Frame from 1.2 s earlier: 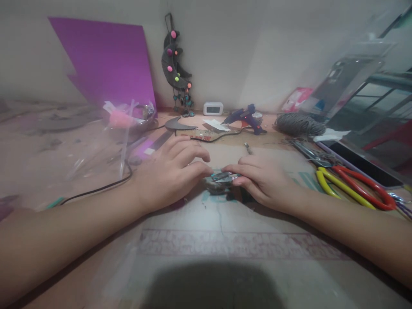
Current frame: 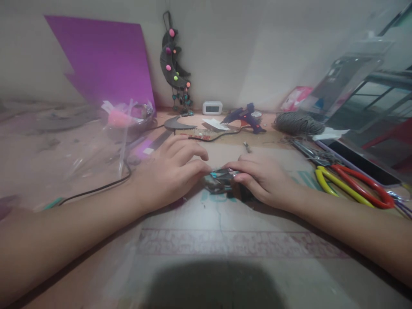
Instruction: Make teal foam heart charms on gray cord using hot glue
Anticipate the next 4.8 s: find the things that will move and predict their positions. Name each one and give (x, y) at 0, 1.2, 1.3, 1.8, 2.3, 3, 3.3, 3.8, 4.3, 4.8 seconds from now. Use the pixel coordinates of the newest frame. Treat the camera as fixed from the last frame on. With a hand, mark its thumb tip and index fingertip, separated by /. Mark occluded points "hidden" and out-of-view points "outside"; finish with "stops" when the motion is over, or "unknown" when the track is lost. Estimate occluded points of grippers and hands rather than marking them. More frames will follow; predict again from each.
pink thread snips: (232, 173) (230, 169) (232, 164) (234, 171) (234, 173) (237, 145) (234, 155) (232, 160) stops
teal foam heart on gray cord: (214, 174) (215, 178) (216, 178) (214, 171) (214, 173) (213, 162) (215, 164) (221, 173) (275, 121) (328, 95)
left hand: (202, 171)/(208, 170) (204, 173)/(208, 173) (203, 172)/(209, 172) (203, 171)/(207, 169) (204, 174)/(208, 171) (210, 163)/(206, 169) (213, 165)/(209, 171) (217, 173)/(215, 179) (200, 149)/(203, 148) (198, 161)/(196, 161)
right hand: (234, 176)/(223, 171) (236, 171)/(223, 168) (239, 165)/(225, 164) (238, 175)/(226, 168) (238, 180)/(224, 169) (242, 149)/(233, 139) (239, 153)/(234, 150) (228, 168)/(222, 173) (275, 124)/(266, 134) (297, 122)/(284, 136)

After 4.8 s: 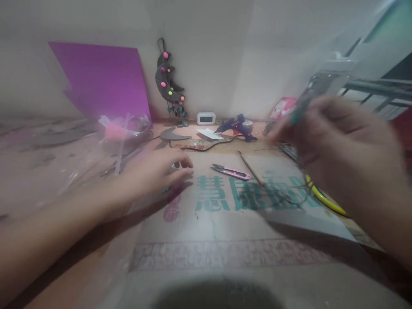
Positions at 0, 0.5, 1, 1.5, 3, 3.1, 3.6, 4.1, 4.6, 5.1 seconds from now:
teal foam heart on gray cord: (297, 114) (215, 187) (214, 189) (214, 191) (213, 196) (212, 196) (214, 194) (213, 194) (213, 191) (214, 185)
left hand: (192, 171)/(191, 171) (209, 185)/(210, 188) (212, 194)/(210, 199) (206, 182)/(204, 189) (200, 183)/(215, 184) (202, 181)/(214, 187) (211, 195)/(211, 195) (210, 192)/(208, 196) (209, 186)/(210, 191) (207, 188)/(204, 194)
right hand: (275, 136)/(266, 148) (220, 191)/(220, 196) (219, 186)/(220, 193) (219, 187)/(222, 195) (218, 193)/(219, 198) (218, 193)/(219, 198) (216, 193)/(217, 198) (216, 195)/(216, 197) (218, 190)/(218, 196) (216, 191)/(217, 194)

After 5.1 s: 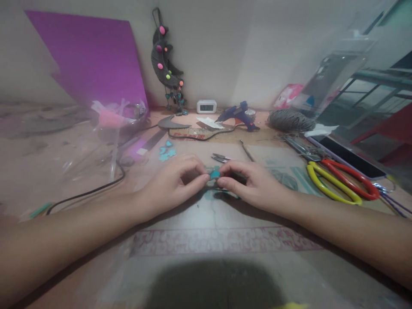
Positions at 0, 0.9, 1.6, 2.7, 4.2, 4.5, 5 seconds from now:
left hand: (208, 177)/(205, 183) (209, 176)/(212, 181) (208, 171)/(212, 174) (197, 156)/(197, 166) (206, 169)/(206, 174) (210, 174)/(210, 175) (210, 182)/(209, 183)

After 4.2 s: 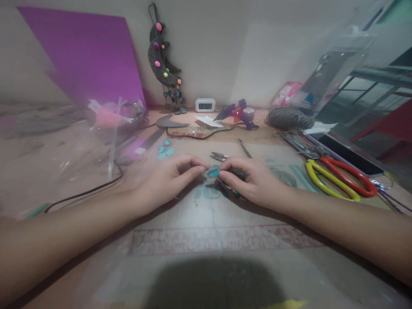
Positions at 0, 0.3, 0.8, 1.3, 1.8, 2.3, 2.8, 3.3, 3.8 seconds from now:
teal foam heart on gray cord: (214, 173) (214, 174) (212, 179) (213, 174) (212, 167) (211, 165) (210, 164) (207, 156) (207, 157)
blue hot glue gun: (236, 112) (236, 112) (236, 112) (236, 112) (236, 112) (236, 112) (235, 104) (276, 118) (261, 169)
left hand: (204, 168)/(205, 173) (209, 173)/(208, 173) (209, 180)/(207, 181) (206, 173)/(213, 172) (205, 165)/(202, 176) (205, 167)/(202, 174) (205, 166)/(202, 174) (201, 159)/(198, 167) (201, 161)/(198, 168)
right hand: (220, 175)/(221, 181) (219, 175)/(220, 181) (215, 182)/(215, 185) (218, 177)/(219, 182) (232, 152)/(230, 155) (249, 126)/(249, 117) (236, 115)/(238, 114) (252, 134)/(249, 130) (241, 178)/(244, 171)

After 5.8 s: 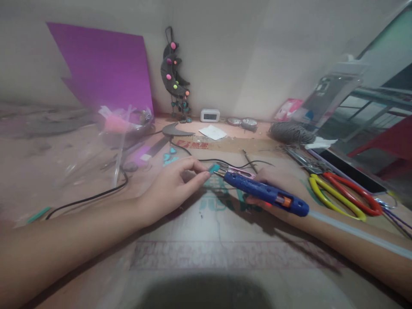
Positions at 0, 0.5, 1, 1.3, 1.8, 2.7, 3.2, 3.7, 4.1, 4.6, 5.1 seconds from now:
blue hot glue gun: (266, 192) (266, 193) (266, 192) (267, 191) (267, 189) (268, 187) (269, 186) (269, 186) (269, 185) (266, 188) (270, 184)

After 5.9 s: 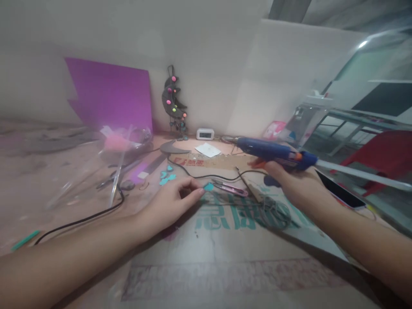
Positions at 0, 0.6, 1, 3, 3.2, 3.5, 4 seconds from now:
blue hot glue gun: (274, 154) (235, 143) (225, 140) (224, 145) stops

